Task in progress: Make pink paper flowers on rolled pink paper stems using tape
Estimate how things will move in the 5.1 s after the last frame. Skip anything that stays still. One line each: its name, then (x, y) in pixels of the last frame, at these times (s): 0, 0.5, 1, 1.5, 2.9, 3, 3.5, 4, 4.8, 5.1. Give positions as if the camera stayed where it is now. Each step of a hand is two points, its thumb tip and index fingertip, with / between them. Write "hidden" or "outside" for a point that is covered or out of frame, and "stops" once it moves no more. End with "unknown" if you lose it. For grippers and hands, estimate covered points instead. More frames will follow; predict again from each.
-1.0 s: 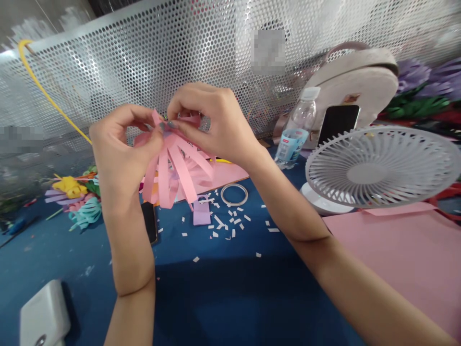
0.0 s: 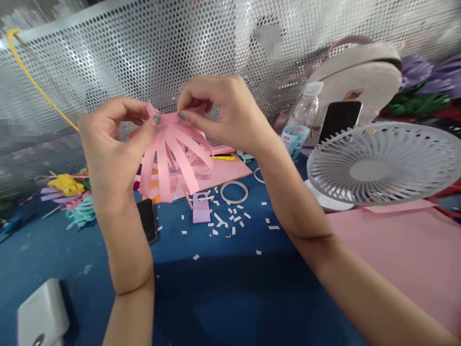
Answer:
thin white tape roll: (234, 192) (234, 192) (234, 192) (234, 192) (234, 192) (234, 193) (200, 104) (154, 88) (163, 86) (165, 87)
left hand: (153, 124)/(161, 111) (155, 122)/(163, 110) (156, 123)/(161, 111) (155, 122)/(160, 112) (147, 126)/(152, 117) (149, 123)/(149, 116) (149, 123)/(149, 116) (159, 123)/(155, 119) (167, 125)/(164, 116) (168, 127)/(160, 119)
right hand: (189, 115)/(187, 124) (188, 114)/(186, 123) (188, 117)/(186, 124) (179, 122)/(183, 130) (247, 202)/(241, 197) (249, 197)/(246, 198) (208, 114)/(209, 108) (171, 111)/(165, 105) (174, 114)/(167, 103) (172, 112)/(168, 101)

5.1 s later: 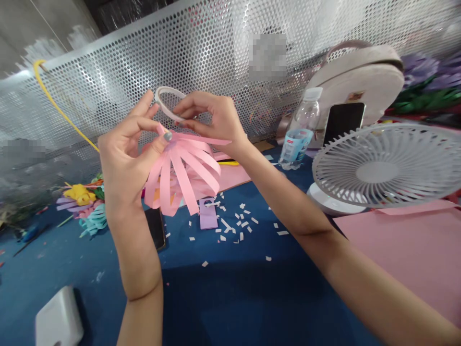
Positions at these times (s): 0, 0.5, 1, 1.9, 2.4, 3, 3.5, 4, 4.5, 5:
pink paper strip flower: (181, 170) (181, 170) (179, 170) (181, 168) (181, 167) (181, 166) (179, 162) (176, 161) (181, 167) (179, 164)
thin white tape roll: (172, 105) (171, 102) (173, 99) (176, 100) (170, 106) (184, 123) (183, 117) (191, 123) (196, 128) (223, 190)
right hand: (178, 126)/(175, 116) (183, 123)/(176, 116) (188, 120)/(178, 113) (184, 118)/(188, 117) (180, 128)/(183, 125) (178, 126)/(180, 130) (181, 124)/(182, 131) (177, 124)/(179, 131) (201, 126)/(198, 129) (181, 128)/(177, 127)

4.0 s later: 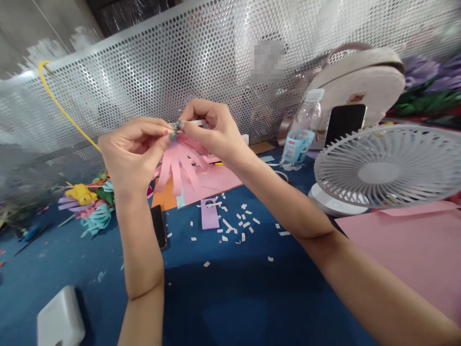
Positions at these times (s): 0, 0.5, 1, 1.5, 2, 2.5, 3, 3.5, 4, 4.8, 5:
pink paper strip flower: (180, 161) (185, 166) (183, 164) (185, 163) (181, 168) (181, 175) (177, 179) (168, 185) (172, 185) (180, 180) (181, 180)
thin white tape roll: (194, 123) (198, 129) (226, 190) (212, 198) (225, 203) stops
small white piece of tape: hidden hidden hidden (185, 124) (170, 98) (168, 100) (164, 103) (150, 109) (158, 100) (166, 134) (169, 128)
left hand: (173, 136)/(173, 131) (182, 142)/(179, 138) (178, 136)/(172, 130) (181, 132)/(179, 129) (176, 131)/(173, 128) (175, 133)/(166, 131) (166, 136)/(162, 128) (159, 140)/(152, 127) (165, 144)/(158, 134) (170, 138)/(168, 133) (169, 136)/(168, 131)
right hand: (180, 125)/(183, 131) (204, 126)/(200, 130) (185, 128)/(181, 128) (195, 123)/(196, 126) (182, 140)/(179, 110) (173, 137)/(180, 109) (172, 139)/(174, 111) (171, 151)/(166, 123) (171, 143)/(170, 108) (179, 134)/(182, 142) (177, 126)/(180, 137)

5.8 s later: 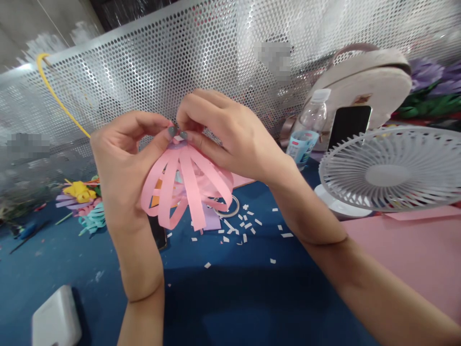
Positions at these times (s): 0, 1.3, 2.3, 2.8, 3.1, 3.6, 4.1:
small white piece of tape: hidden (181, 128) (172, 140) (173, 139) (175, 139) (178, 140) hidden
left hand: (175, 132)/(176, 126) (171, 134)/(172, 126) (178, 131)/(172, 124) (177, 130)/(172, 123) (173, 137)/(173, 122) (171, 144)/(173, 116) (173, 141)/(172, 117)
right hand: (187, 129)/(190, 140) (178, 125)/(196, 130) (182, 134)/(185, 142) (185, 132)/(186, 139) (186, 133)/(186, 138) (202, 113)/(192, 108) (183, 132)/(183, 137)

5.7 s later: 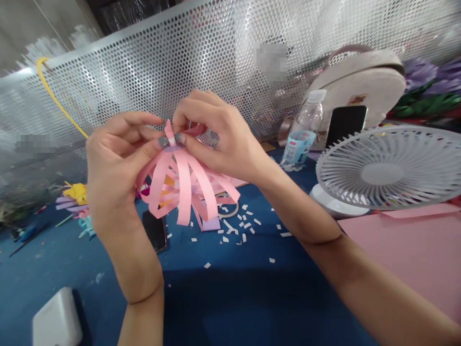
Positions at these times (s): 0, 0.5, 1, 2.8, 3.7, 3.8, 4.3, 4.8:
pink paper strip flower: (181, 179) (182, 179) (180, 179) (181, 181) (182, 188) (181, 189) (183, 185) (182, 184)
small white piece of tape: (172, 141) (173, 141) (171, 143) (173, 144) (171, 150) (170, 150) (171, 146) (172, 145)
left hand: (169, 141)/(162, 122) (174, 140)/(170, 126) (169, 133)/(171, 126) unknown
right hand: (186, 137)/(188, 142) (186, 137)/(187, 143) (186, 139)/(187, 144) (185, 138)/(186, 146) (186, 145)/(188, 154) (187, 145)/(188, 153) (185, 141)/(190, 149) (189, 141)/(191, 147)

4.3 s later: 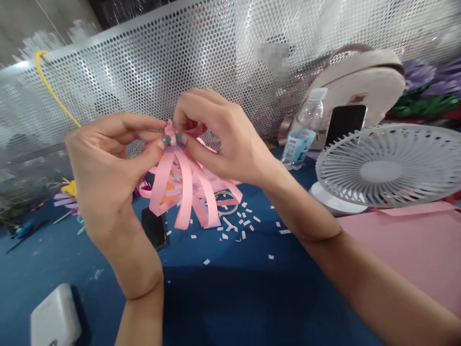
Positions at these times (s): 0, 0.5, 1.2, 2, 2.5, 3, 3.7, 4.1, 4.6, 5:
pink paper strip flower: (184, 180) (183, 178) (185, 177) (187, 176) (191, 177) (193, 177) (189, 172) stops
small white piece of tape: (173, 139) (174, 139) (173, 138) hidden hidden hidden (194, 124) hidden hidden hidden
left hand: (164, 140)/(171, 123) (163, 143)/(170, 119) (169, 138)/(170, 112) (176, 133)/(171, 107) (181, 132)/(177, 108) (182, 134)/(180, 105) (174, 132)/(172, 107) (174, 135)/(172, 109) (176, 134)/(173, 109) (179, 133)/(174, 109)
right hand: (187, 135)/(193, 142) (191, 135)/(194, 141) (185, 132)/(188, 140) (172, 127)/(170, 133) (177, 129)/(171, 134) (181, 125)/(175, 130) (204, 106)/(203, 117) (222, 115)/(218, 119) (211, 102)/(225, 103) (196, 125)/(191, 126)

